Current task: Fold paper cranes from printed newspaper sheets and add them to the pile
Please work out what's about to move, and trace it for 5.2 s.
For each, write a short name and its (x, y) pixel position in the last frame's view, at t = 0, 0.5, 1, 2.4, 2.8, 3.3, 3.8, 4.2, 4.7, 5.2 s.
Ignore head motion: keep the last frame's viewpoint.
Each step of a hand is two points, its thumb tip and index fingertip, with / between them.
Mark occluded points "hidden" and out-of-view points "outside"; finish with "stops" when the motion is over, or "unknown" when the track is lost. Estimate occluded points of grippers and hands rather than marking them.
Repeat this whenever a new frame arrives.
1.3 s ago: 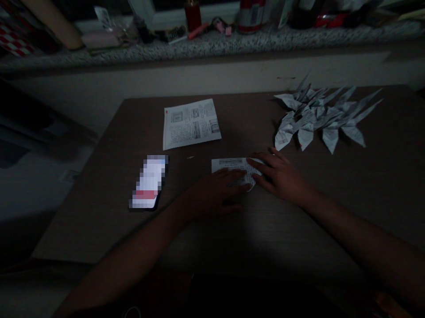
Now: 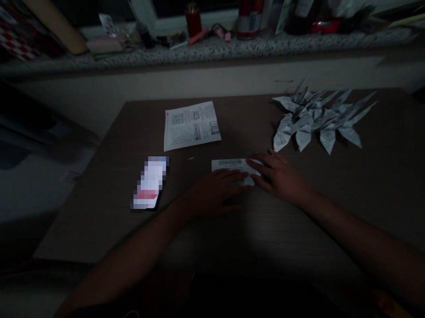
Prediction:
left hand: (242, 210)/(253, 190) (243, 210)/(253, 190) (244, 210)/(253, 189) (242, 209)/(252, 192) (249, 214)/(257, 193) (248, 210)/(255, 193) (249, 211)/(255, 193) (245, 200)/(248, 186) (242, 201)/(248, 188) (246, 202)/(248, 187)
right hand: (254, 176)/(245, 163) (254, 176)/(245, 162) (259, 193)/(248, 183) (280, 165)/(274, 154) (265, 176)/(263, 175) (257, 160)/(257, 163) (257, 144)/(258, 147) (255, 181)/(256, 181) (255, 190)/(256, 191) (260, 189)/(255, 185)

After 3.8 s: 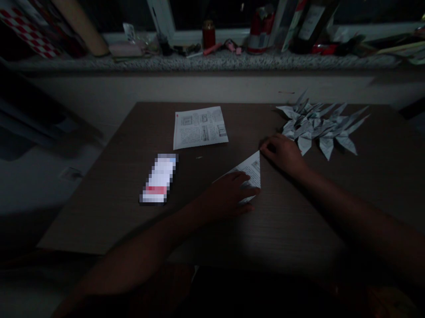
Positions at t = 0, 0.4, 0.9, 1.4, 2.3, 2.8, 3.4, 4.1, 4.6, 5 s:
folded newspaper piece: (243, 173) (244, 174) (244, 173) (240, 172) (234, 165) (259, 171) (260, 172) (255, 176) (255, 172) (251, 172)
left hand: (254, 209)/(260, 192) (250, 198)/(253, 185) (247, 199)/(253, 187) (250, 200)/(253, 187) (245, 189)/(245, 184) (246, 182)/(247, 180) (239, 168)/(232, 167) (244, 192)/(248, 177) (244, 193)/(249, 178) (248, 199)/(252, 188)
right hand: (262, 147)/(262, 150) (259, 181)/(260, 181) (259, 189)/(261, 190) (265, 188)/(260, 184) (269, 183)/(263, 183) (268, 184)/(263, 171) (275, 167)/(272, 160) (275, 182)/(268, 169) (284, 192)/(275, 185) (274, 173)/(273, 174)

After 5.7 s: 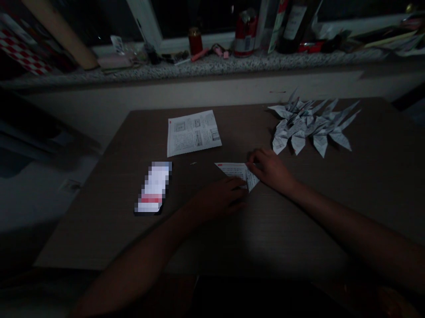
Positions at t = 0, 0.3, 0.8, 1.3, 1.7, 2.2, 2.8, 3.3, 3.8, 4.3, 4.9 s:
left hand: (245, 206)/(250, 198) (244, 204)/(249, 198) (243, 205)/(251, 193) (244, 209)/(250, 195) (242, 210)/(251, 196) (240, 200)/(250, 195) (241, 202)/(251, 192) (243, 206)/(252, 194) (243, 211)/(253, 195) (252, 210)/(258, 192) (251, 208)/(255, 189)
right hand: (249, 163)/(249, 165) (249, 163)/(250, 164) (249, 163)/(250, 164) (249, 163)/(250, 163) (249, 162)/(250, 163) (249, 162)/(250, 163) (249, 163)/(250, 164) (249, 162)/(250, 164) (248, 163)/(248, 163) (261, 171)/(260, 166) (258, 185)/(250, 174)

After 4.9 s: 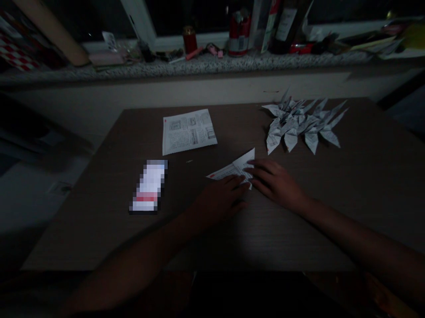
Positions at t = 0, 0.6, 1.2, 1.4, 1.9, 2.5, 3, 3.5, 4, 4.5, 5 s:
right hand: (252, 182)/(245, 171) (249, 178)/(239, 167) (249, 179)/(238, 167) (249, 179)/(238, 167) (253, 185)/(254, 185) (253, 186)/(253, 185) (253, 184)/(254, 185) (254, 182)/(254, 184) (255, 161)/(256, 164) (261, 148)/(259, 150) (253, 185)/(243, 166)

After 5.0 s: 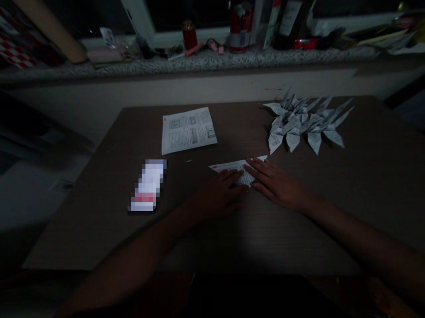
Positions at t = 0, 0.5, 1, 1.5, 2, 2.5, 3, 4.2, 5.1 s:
right hand: (254, 185)/(244, 166) (252, 186)/(243, 166) (252, 197)/(243, 172) (261, 174)/(258, 151) (251, 184)/(244, 161) (249, 182)/(241, 162) (260, 167)/(255, 150) (258, 178)/(251, 157) (251, 189)/(242, 164)

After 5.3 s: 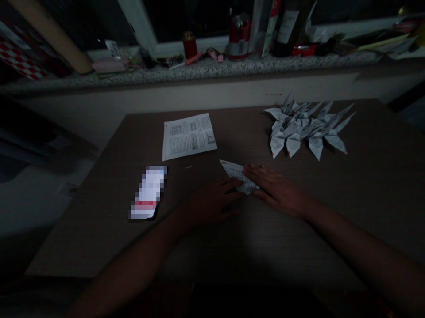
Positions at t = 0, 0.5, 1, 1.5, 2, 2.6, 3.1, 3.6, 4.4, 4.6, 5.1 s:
folded newspaper piece: (245, 177) (237, 179) (233, 180) (237, 184) (238, 184) (239, 181) (244, 172) (243, 169) (239, 172) (239, 174) (236, 177)
left hand: (240, 213)/(246, 198) (230, 188)/(226, 170) (232, 197)/(232, 173) (233, 199)/(238, 179) (235, 198)/(237, 181) (233, 185)/(236, 179) (233, 179)/(236, 177) (230, 177)/(237, 171) (230, 182)/(236, 177) (232, 185)/(237, 178) (223, 183)/(231, 177)
right hand: (254, 193)/(243, 171) (258, 196)/(244, 182) (253, 198)/(242, 185) (255, 195)/(245, 185) (256, 193)/(248, 188) (257, 186)/(252, 176) (250, 197)/(240, 179) (245, 184)/(238, 178) (249, 185)/(239, 179) (247, 188)/(239, 182) (249, 187)/(239, 184)

